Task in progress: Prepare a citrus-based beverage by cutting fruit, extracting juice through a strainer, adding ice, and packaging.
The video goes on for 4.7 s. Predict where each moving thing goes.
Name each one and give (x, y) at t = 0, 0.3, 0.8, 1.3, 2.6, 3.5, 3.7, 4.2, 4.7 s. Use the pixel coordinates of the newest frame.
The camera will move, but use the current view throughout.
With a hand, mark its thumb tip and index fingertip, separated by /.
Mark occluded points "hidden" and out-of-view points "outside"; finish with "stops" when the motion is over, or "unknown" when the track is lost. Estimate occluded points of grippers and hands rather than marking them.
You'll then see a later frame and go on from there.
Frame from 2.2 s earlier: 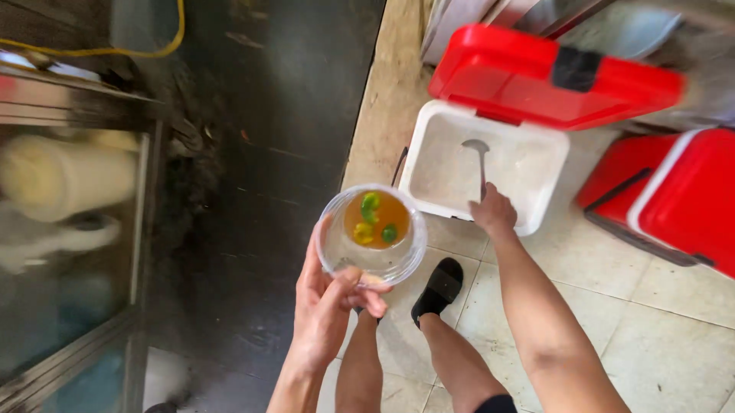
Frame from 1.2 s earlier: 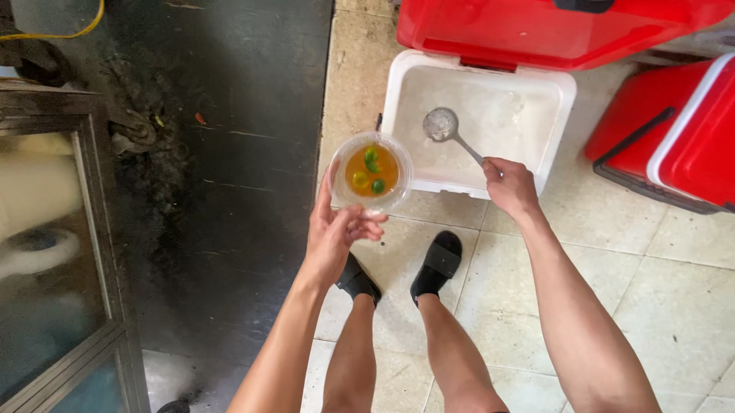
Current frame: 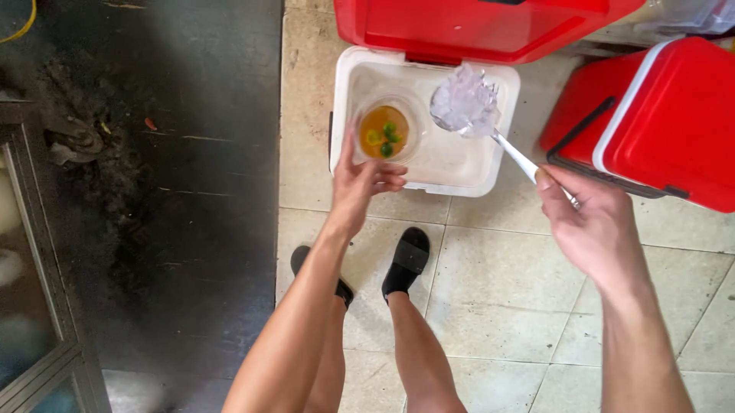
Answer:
clear plastic cup of citrus drink: (386, 130) (434, 127) (363, 146) (344, 164) (350, 174) (381, 132) (416, 137) (323, 160) (318, 162)
metal ice ladle: (491, 130) (473, 128) (481, 118) (488, 121) (450, 163) (480, 144) (455, 140) (446, 128) (412, 147)
left hand: (380, 163)/(352, 116) (420, 155)/(398, 115) (350, 185)/(322, 133) (331, 204)/(304, 156) (336, 210)/(314, 166) (371, 163)/(345, 118) (398, 164)/(375, 121) (314, 199)/(286, 151) (308, 201)/(282, 155)
right hand: (540, 187)/(536, 173) (498, 200)/(500, 175) (493, 161)/(496, 140) (485, 161)/(496, 142) (462, 180)/(458, 183) (543, 198)/(529, 191) (485, 221)/(484, 198) (457, 169)/(458, 148) (447, 168)/(443, 169)

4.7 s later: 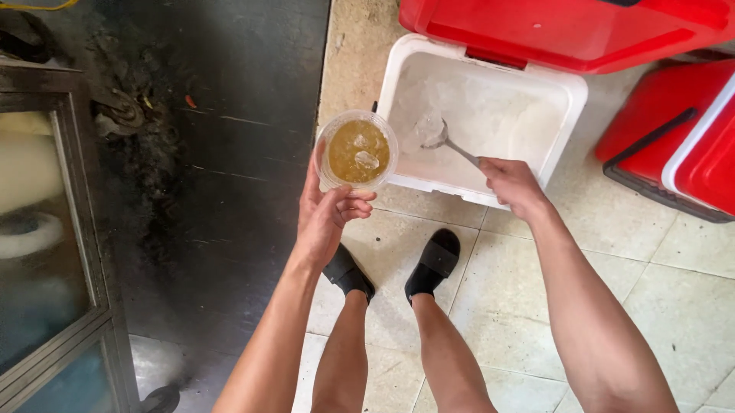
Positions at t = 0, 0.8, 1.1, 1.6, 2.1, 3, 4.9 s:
clear plastic cup of citrus drink: (357, 150) (356, 153) (364, 145) (441, 128) (437, 125) (372, 141) hidden
metal ice ladle: (447, 141) (437, 155) (441, 150) (526, 129) (548, 92) (454, 136) hidden
red cooler lid with black latch: (563, 30) (563, 30) (563, 30) (563, 30) (563, 30) (563, 30) (265, 349)
left hand: (346, 189)/(321, 141) (343, 190)/(322, 147) (350, 180)/(328, 132) (428, 160)/(409, 109) (418, 163)/(399, 109) (359, 178)/(335, 134) unknown
right hand: (482, 164)/(477, 165) (464, 167)/(458, 165) (491, 175)/(479, 172) (564, 214)/(565, 185) (553, 206)/(569, 170) (494, 164)/(485, 162) (308, 249)/(285, 211)

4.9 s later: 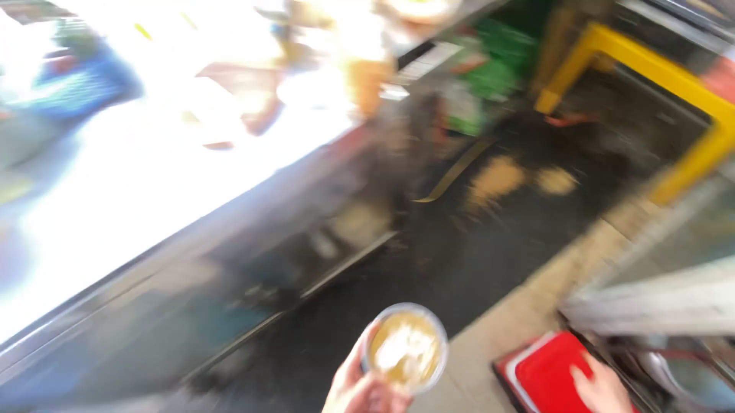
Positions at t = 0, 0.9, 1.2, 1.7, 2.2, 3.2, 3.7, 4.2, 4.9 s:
clear plastic cup of citrus drink: hidden (166, 245) (166, 211) (174, 180) (182, 177) hidden hidden hidden hidden
clear plastic cup lid: hidden (190, 164) (181, 157) (90, 169) (108, 168) hidden hidden hidden hidden
right hand: (569, 370)/(578, 346) (194, 166)/(198, 142) (174, 159)/(184, 131) (92, 186)/(77, 168) (86, 182)/(89, 163) outside unknown

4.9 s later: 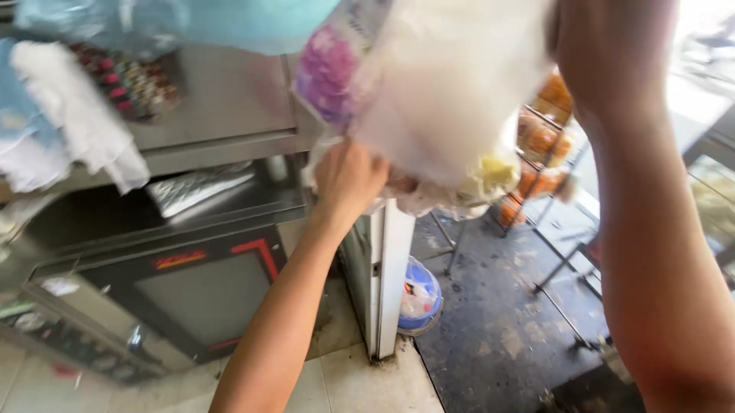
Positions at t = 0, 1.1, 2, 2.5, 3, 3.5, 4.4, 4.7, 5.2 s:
small clear plastic bag: (448, 103) outside outside outside outside outside outside outside outside
left hand: (378, 144)/(366, 135) outside outside outside outside outside outside outside outside

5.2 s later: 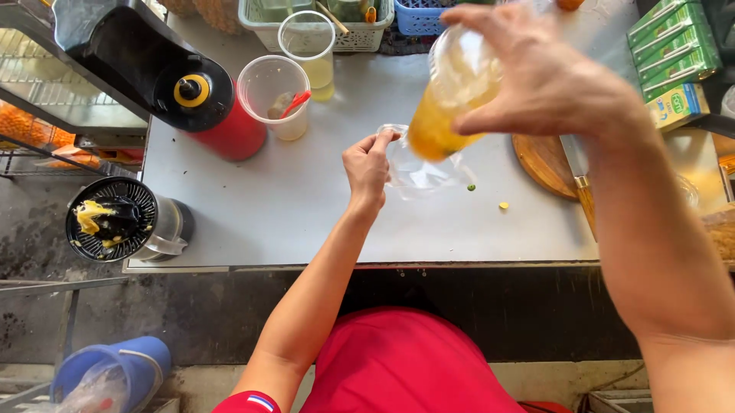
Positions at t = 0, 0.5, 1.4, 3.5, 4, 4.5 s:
clear plastic cup of citrus drink: (457, 94) (386, 161) (384, 169) hidden hidden (453, 134)
clear plastic cup lid: (471, 60) (387, 155) (384, 167) hidden hidden (453, 125)
small clear plastic bag: (425, 169) (363, 187) (386, 187) hidden hidden (449, 128)
left hand: (385, 129)/(397, 138) (352, 163)/(359, 170) (358, 174)/(346, 156) unknown
right hand: (460, 126)/(444, 21) (374, 197)/(370, 128) (426, 185)/(417, 183) unknown

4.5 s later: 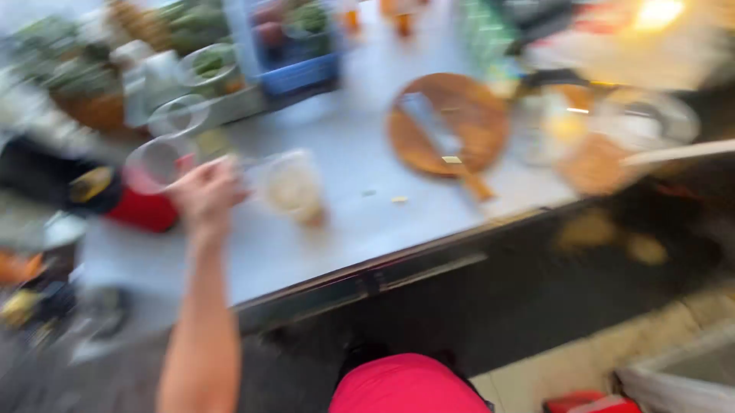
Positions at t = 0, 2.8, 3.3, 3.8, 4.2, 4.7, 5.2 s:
banknote: hidden outside (215, 109) (254, 208) (383, 145) (615, 157) (544, 167)
left hand: (238, 179)/(244, 181) outside unknown

